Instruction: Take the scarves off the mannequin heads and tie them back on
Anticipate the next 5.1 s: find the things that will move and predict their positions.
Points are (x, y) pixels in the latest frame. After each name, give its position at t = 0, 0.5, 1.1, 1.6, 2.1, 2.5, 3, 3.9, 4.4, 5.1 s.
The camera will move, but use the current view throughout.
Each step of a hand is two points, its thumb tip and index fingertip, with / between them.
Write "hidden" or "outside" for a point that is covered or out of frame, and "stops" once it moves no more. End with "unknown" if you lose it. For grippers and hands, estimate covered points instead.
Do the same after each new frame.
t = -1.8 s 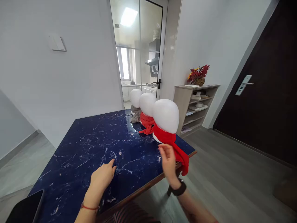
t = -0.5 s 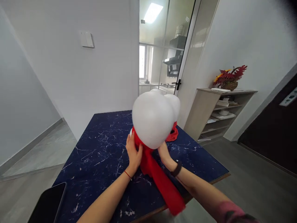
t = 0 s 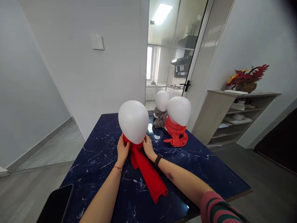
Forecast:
bright red scarf: (141, 160) (140, 158) (142, 163) (142, 165) (142, 164) (141, 163) (138, 160) (136, 158) (135, 155) (135, 154)
right hand: (142, 137)/(142, 133) (140, 140)/(141, 134) (140, 148)/(135, 144) (138, 149)/(135, 148) (138, 147)/(136, 146) (138, 147)/(134, 146) (140, 145)/(136, 144) (146, 141)/(143, 140) (158, 137)/(155, 135) (156, 133)/(154, 133)

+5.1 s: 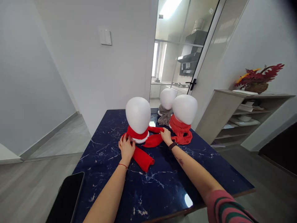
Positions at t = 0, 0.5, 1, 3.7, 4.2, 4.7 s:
bright red scarf: (141, 149) (129, 130) (168, 152) (121, 104) (151, 150) (145, 165)
right hand: (160, 130)/(159, 130) (128, 85)/(125, 83) (193, 120)/(190, 116) (128, 89)/(125, 82) (156, 154)/(153, 148) (153, 170)/(148, 146)

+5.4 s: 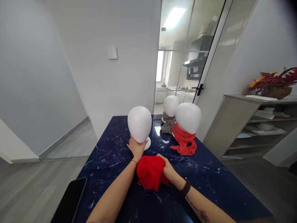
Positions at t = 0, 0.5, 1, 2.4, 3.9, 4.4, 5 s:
white mannequin head: (140, 126) (123, 120) (109, 116) (113, 110) stops
bright red scarf: (151, 171) (141, 141) (136, 123) stops
white mannequin head: (188, 120) (188, 120) (188, 120) (188, 120) hidden (154, 129) (137, 133)
coral red scarf: (184, 141) (184, 141) (184, 141) (184, 141) hidden (162, 154) (145, 162)

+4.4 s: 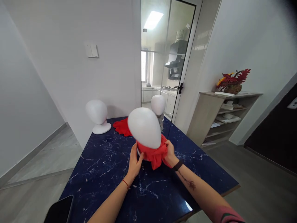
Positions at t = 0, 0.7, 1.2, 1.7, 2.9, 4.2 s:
white mannequin head: (145, 129) (128, 135) stops
coral red scarf: (154, 153) (138, 164) (137, 167) (137, 167) (130, 168) (143, 171)
left hand: (141, 153)/(138, 144) (126, 155)/(121, 145) (120, 162)/(116, 161) (129, 164)/(129, 169) (108, 161)/(107, 162) (111, 162)/(109, 157)

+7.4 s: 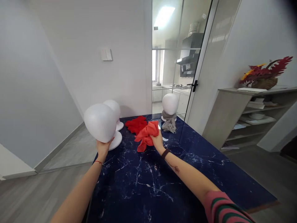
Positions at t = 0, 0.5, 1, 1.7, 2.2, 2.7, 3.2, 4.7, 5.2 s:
coral red scarf: (147, 134) (139, 139) (136, 139) (138, 138) stops
white mannequin head: (170, 105) (170, 105) (170, 105) (170, 105) (170, 104) (171, 104) (173, 121) (168, 137) (168, 137)
gray scarf: (169, 123) (169, 123) (169, 123) (169, 123) (167, 120) (167, 121) (171, 144) (166, 158) (169, 163)
left hand: (114, 137)/(102, 132) (113, 137)/(101, 133) (113, 142)/(99, 140) (142, 149)/(140, 143) (142, 148)/(141, 141) (144, 148)/(140, 138) (143, 149)/(138, 139) (144, 153)/(146, 150) (162, 176)/(166, 167)
right hand: (150, 134)/(153, 128) (143, 152)/(143, 138) (140, 148)/(141, 138) (166, 132)/(168, 128) (169, 119)/(170, 117) (170, 119)/(170, 117) (176, 143)/(178, 143) (197, 147)/(187, 148) (179, 151)/(178, 149)

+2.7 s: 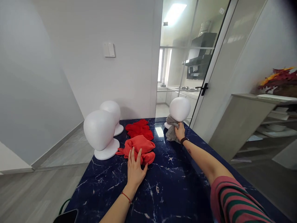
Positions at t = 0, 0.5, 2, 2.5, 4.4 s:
white mannequin head: (179, 110) (184, 136) (179, 161) stops
gray scarf: (173, 129) (181, 165) (176, 192) (180, 202) (180, 186)
left hand: (145, 162)/(141, 149) (143, 163)/(138, 150) (144, 170)/(146, 165) (166, 207)/(172, 194) (174, 188)/(161, 161)
right hand: (176, 126)/(176, 125) (185, 161)/(187, 160) (214, 171)/(200, 170) (189, 173)/(186, 169) (221, 155)/(210, 144)

